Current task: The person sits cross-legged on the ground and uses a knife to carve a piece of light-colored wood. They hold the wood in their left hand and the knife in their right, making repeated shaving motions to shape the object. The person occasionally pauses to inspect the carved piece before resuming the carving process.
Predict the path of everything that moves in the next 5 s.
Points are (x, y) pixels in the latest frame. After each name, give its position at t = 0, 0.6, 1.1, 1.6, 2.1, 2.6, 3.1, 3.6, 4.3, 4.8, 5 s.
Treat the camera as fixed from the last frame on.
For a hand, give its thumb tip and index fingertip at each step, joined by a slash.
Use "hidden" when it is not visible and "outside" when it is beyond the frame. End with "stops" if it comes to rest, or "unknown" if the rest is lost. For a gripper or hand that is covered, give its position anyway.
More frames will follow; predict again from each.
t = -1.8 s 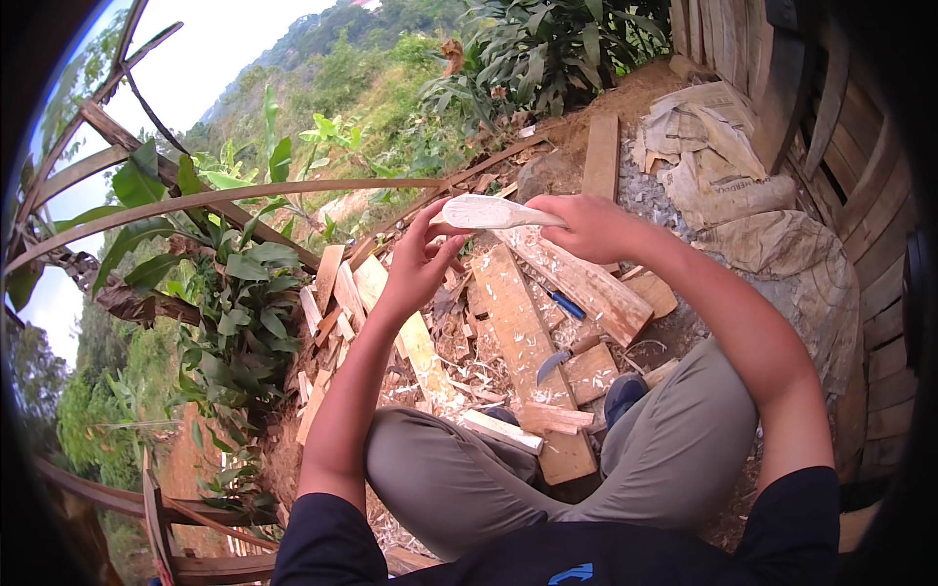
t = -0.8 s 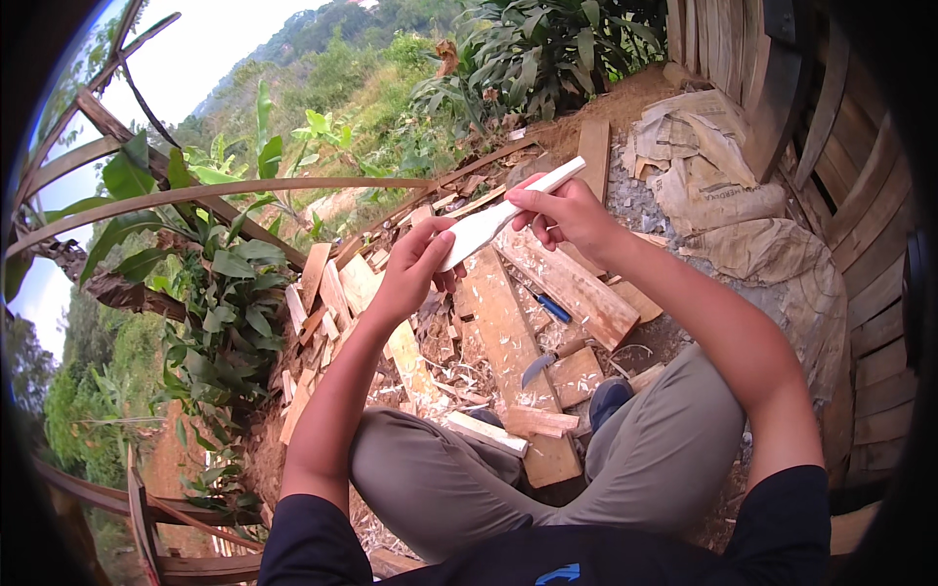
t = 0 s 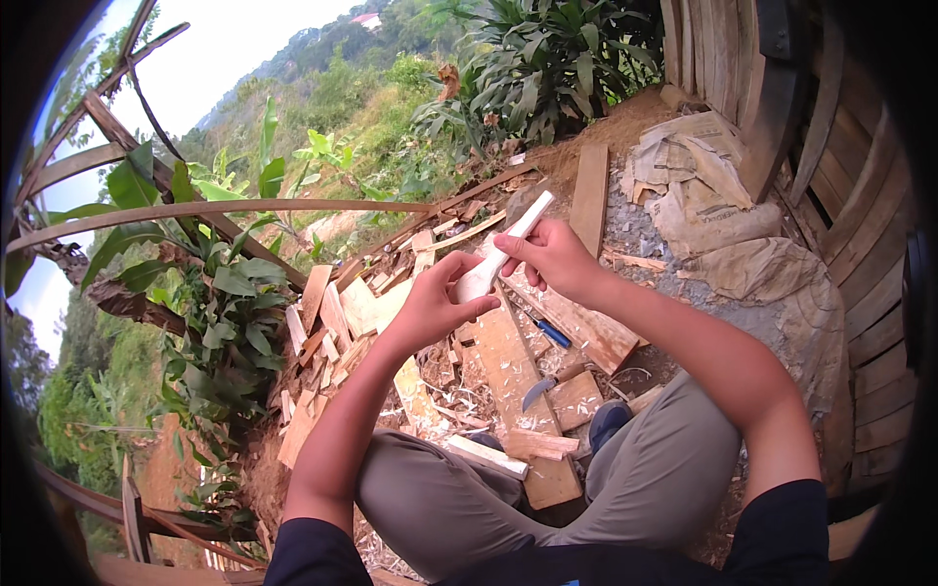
pale carved wooden spoon: (500, 253) (512, 244) (510, 260) (512, 262) (496, 231) (482, 224) (513, 243) (524, 225) (518, 240) stops
left hand: (499, 300)/(485, 270) (503, 306)/(491, 270) (503, 308)/(498, 289) (502, 309)/(495, 275) (485, 285)/(461, 241) (471, 270)/(451, 235) (485, 290)/(471, 251) (463, 262)/(469, 273) (469, 266)/(476, 249) (477, 281)/(475, 247) (485, 275)/(484, 253)
right hand: (498, 237)/(500, 251) (520, 211)/(519, 231) (490, 282)/(496, 270) (492, 293)/(488, 272) (519, 203)/(516, 213) (569, 158)/(576, 157) (521, 225)/(513, 230) (557, 182)/(555, 195) (524, 219)/(520, 227) (540, 193)/(534, 218) (534, 197)/(531, 215)

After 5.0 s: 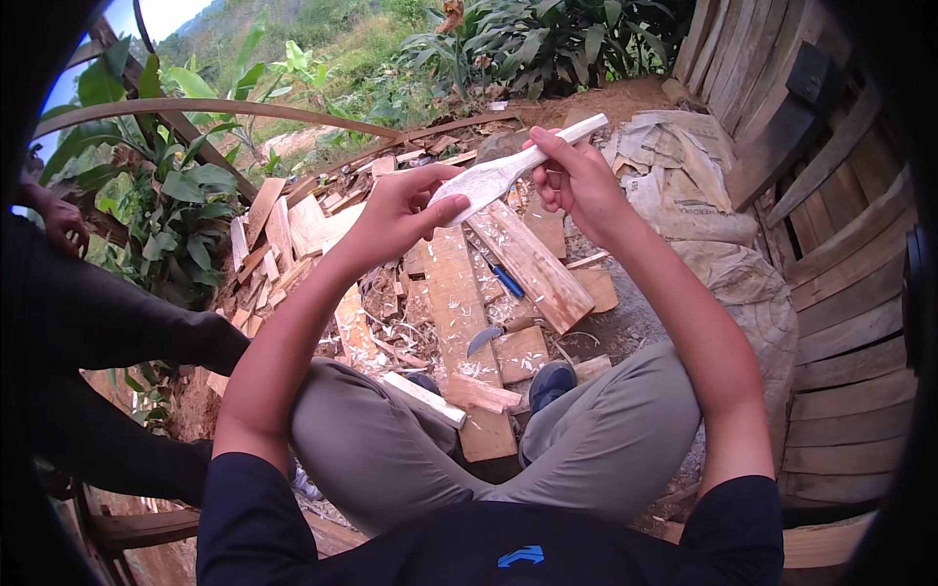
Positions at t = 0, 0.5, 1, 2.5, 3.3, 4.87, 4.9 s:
pale carved wooden spoon: (513, 167) (511, 170) (512, 157) (504, 174) (500, 175) (481, 187) (481, 193)
left hand: (466, 202)/(467, 180) (451, 181)/(459, 174) (469, 201)/(457, 157) (473, 207)/(467, 201) (474, 230)/(467, 182) (433, 181)/(435, 189) (436, 184)/(438, 190)
right hand: (537, 133)/(528, 151) (529, 151)/(522, 158) (544, 132)/(521, 144) (489, 189)/(484, 179) (505, 161)/(491, 169) (518, 195)/(528, 179) (517, 200)/(527, 182)

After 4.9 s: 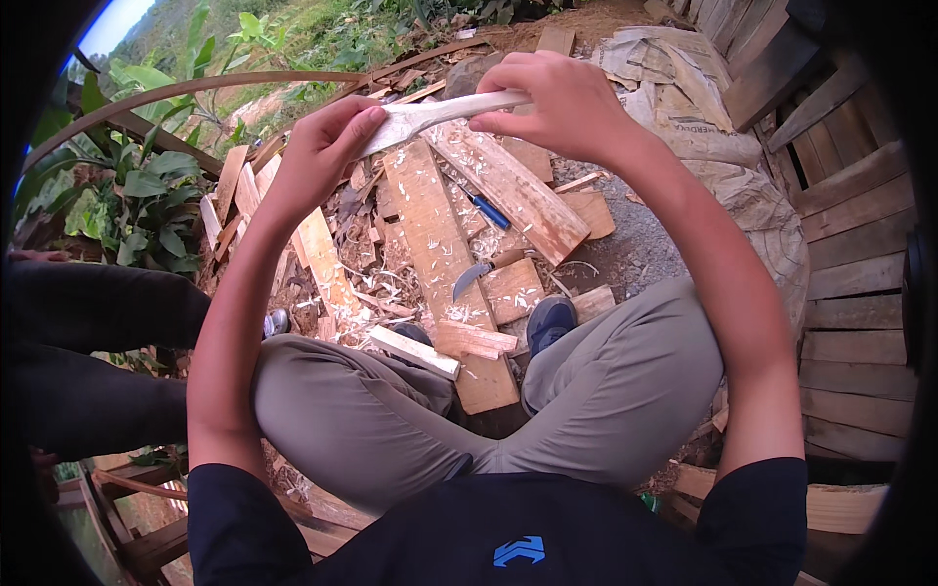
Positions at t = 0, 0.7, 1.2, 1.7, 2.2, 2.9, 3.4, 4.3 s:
pale carved wooden spoon: (437, 113) (468, 153) (459, 145) (455, 149) (445, 158) (451, 157) (445, 159) (444, 163)
left hand: (379, 111)/(387, 119) (423, 162)/(425, 145) (434, 179)/(429, 132) (415, 133)/(426, 128) (390, 118)/(410, 123) (392, 119)/(416, 123) (385, 119)/(406, 123) (379, 118)/(399, 130)
right hand: (482, 115)/(494, 94) (454, 167)/(461, 150) (432, 158)/(483, 159) (436, 147)/(445, 132) (443, 142)/(436, 131) (451, 141)/(451, 129) (456, 154)/(458, 141) (448, 159)/(445, 153)

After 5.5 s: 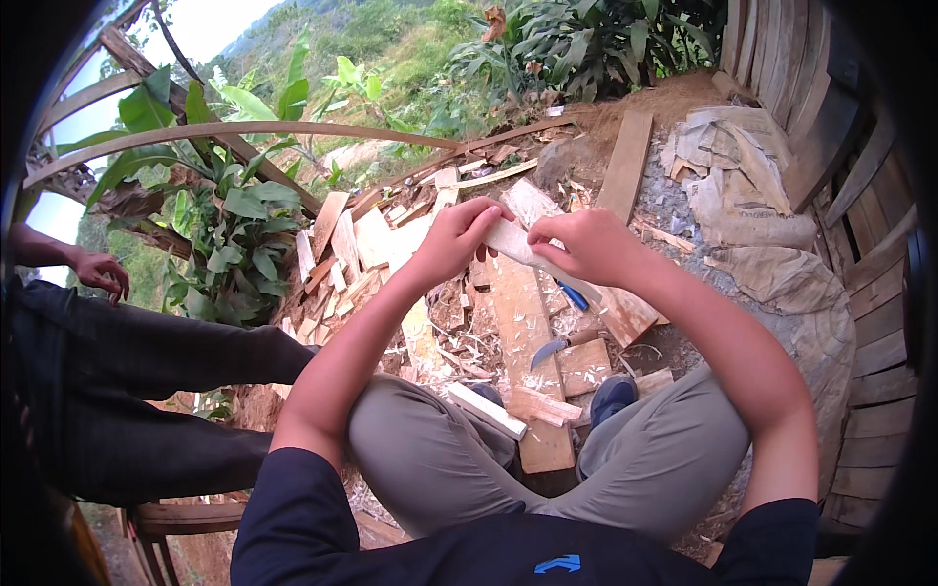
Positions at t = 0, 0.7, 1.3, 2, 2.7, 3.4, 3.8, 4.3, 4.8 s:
pale carved wooden spoon: (539, 258) (545, 244) (559, 243) (586, 251) (623, 213) (606, 261) (615, 242) (607, 283) (607, 286)
left hand: (497, 211)/(509, 221) (518, 195)/(526, 208) (432, 285)/(440, 276) (452, 523)/(457, 518) (399, 566)/(405, 564) (324, 399)/(330, 394) (386, 344)/(391, 337) (460, 430)/(459, 416) (462, 414)/(460, 397)
right hand: (540, 249)/(539, 242) (550, 226)/(554, 217) (552, 245)/(553, 246) (589, 243)/(597, 255) (630, 215)/(623, 215) (615, 264)/(606, 253) (623, 244)/(620, 232) (606, 280)/(630, 286) (608, 287)/(632, 289)

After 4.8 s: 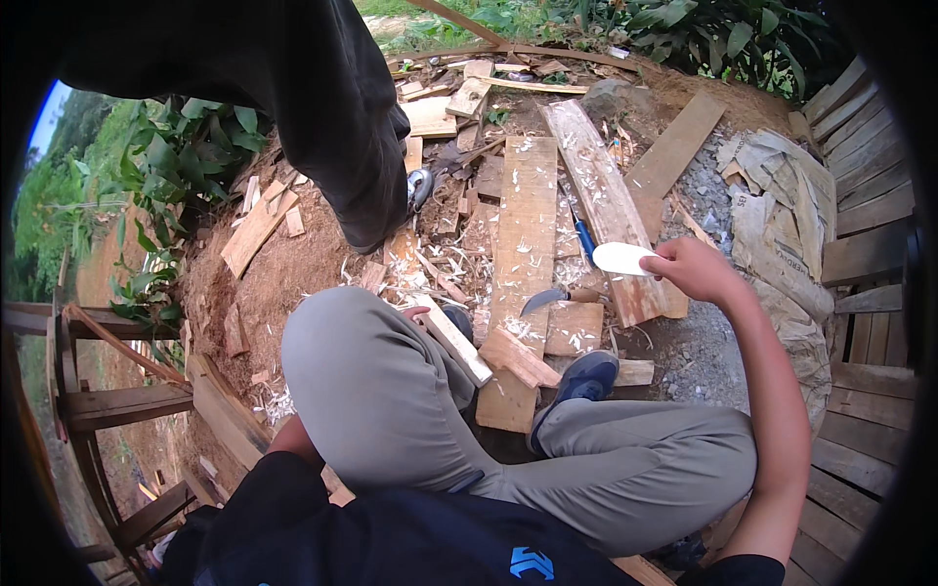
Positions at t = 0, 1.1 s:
pale carved wooden spoon: (642, 262) (645, 204)
left hand: (421, 333)/(423, 312) (542, 113)/(550, 100)
right hand: (646, 265)/(664, 277) (644, 213)/(658, 228)

